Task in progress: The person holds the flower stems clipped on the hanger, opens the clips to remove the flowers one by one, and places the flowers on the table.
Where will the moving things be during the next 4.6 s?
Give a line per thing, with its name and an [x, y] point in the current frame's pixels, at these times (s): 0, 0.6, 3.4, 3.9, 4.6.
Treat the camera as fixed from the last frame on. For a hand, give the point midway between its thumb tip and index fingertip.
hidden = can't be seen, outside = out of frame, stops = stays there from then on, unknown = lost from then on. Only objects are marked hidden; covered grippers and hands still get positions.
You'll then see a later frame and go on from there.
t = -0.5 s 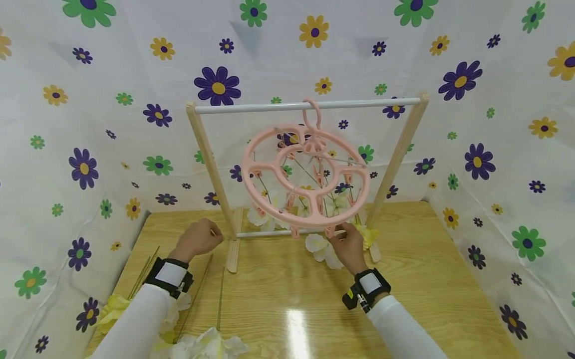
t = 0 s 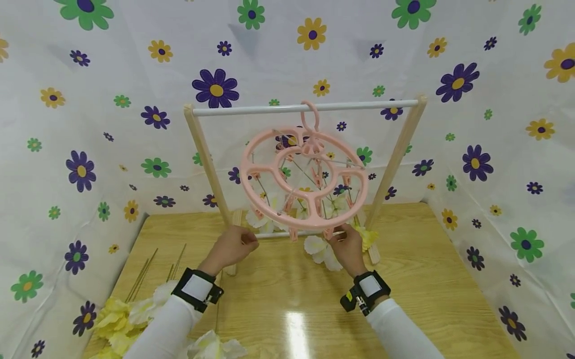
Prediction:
white artificial flower: [322, 249] [322, 249] [270, 273] [267, 273] [247, 294]
left hand: [251, 240] [285, 234] [281, 226] [278, 224] [258, 238]

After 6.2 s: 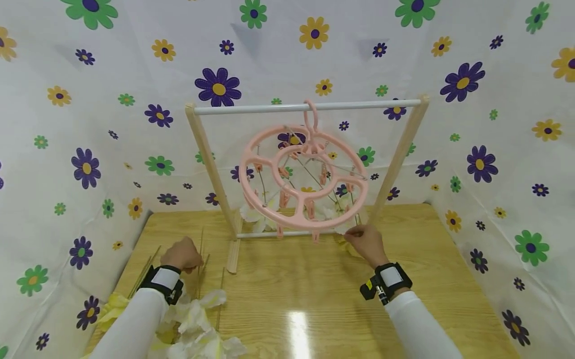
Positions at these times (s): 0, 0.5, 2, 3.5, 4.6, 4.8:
pink round clip hanger: [305, 176] [305, 176] [300, 177] [290, 177] stops
yellow artificial flower: [353, 246] [353, 246] [339, 262] [289, 311] [275, 322] [263, 327]
left hand: [193, 260] [197, 256] [291, 247] [304, 256] [295, 266] [284, 272]
right hand: [333, 229] [343, 214] [327, 228] [313, 225] [309, 220] [312, 218]

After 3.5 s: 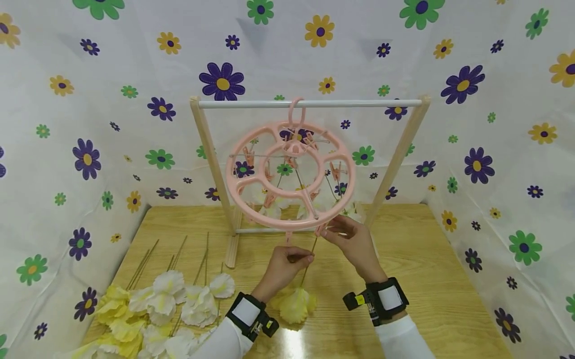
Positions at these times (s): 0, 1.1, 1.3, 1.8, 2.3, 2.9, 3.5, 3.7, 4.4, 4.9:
yellow artificial flower: [294, 302] [278, 313] [266, 318] [217, 296] [157, 245] [139, 262] [140, 287] [140, 286] [139, 280] [138, 275]
left hand: [304, 252] [294, 262] [283, 267] [225, 246] [145, 192] [143, 209] [144, 228] [144, 229] [174, 231] [209, 242]
right hand: [313, 222] [310, 217] [313, 215] [318, 213] [319, 214] [295, 230] [264, 225] [265, 224] [291, 236] [334, 213]

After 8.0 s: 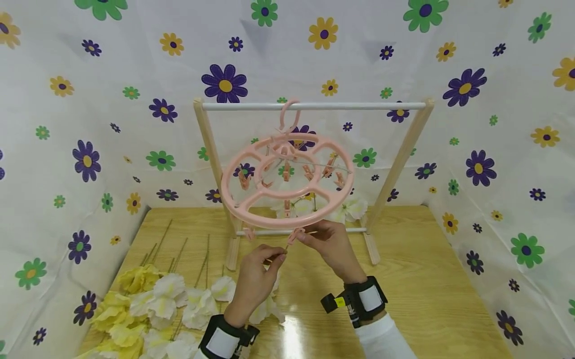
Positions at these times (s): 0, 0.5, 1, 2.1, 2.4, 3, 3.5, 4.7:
white artificial flower: [265, 308] [265, 310] [253, 287] [178, 281] [188, 264] stops
left hand: [278, 250] [275, 253] [236, 260] [172, 223] [173, 226] [238, 245] [325, 220] unknown
right hand: [288, 228] [293, 224] [297, 225] [289, 235] [275, 235] [252, 232] [252, 233] [304, 237]

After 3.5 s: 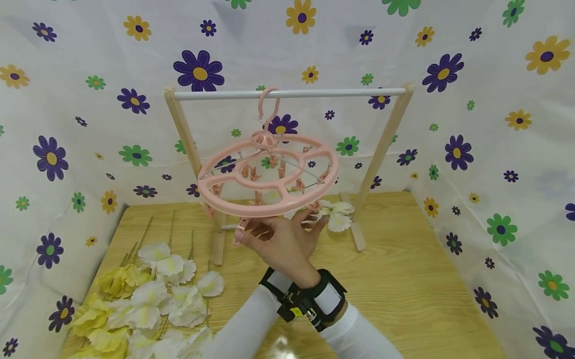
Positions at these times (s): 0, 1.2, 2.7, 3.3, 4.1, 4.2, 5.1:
pink round clip hanger: [269, 173] [269, 169] [270, 169] [292, 176] [298, 174] stops
white artificial flower: [336, 214] hidden [281, 293] stops
right hand: [234, 227] [287, 229] [324, 192] [338, 185] [303, 209] [308, 209] [331, 207]

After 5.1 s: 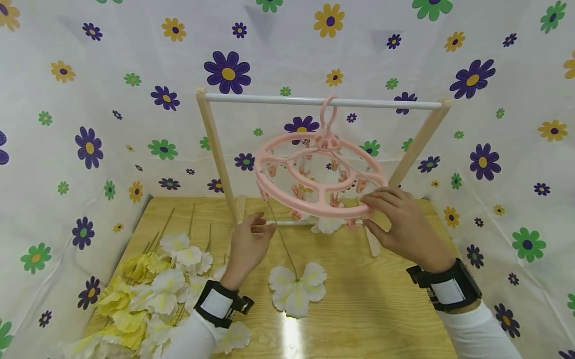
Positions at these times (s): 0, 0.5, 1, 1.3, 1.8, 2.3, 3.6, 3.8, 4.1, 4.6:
pink round clip hanger: [320, 174] [314, 168] [310, 171] [307, 173] [310, 173] [308, 173] [313, 170] stops
white artificial flower: [296, 286] [291, 293] [232, 310] [212, 291] [151, 222] [138, 215] [138, 258] [139, 268] [139, 278] [138, 287]
left hand: [262, 214] [268, 225] [241, 229] [222, 220] [210, 211] [207, 211] [149, 168] [152, 180] [150, 196] [162, 189]
right hand: [350, 210] [351, 228] [285, 261] [273, 264] [254, 227] [248, 209] [261, 210] [258, 216] [262, 226] [282, 235]

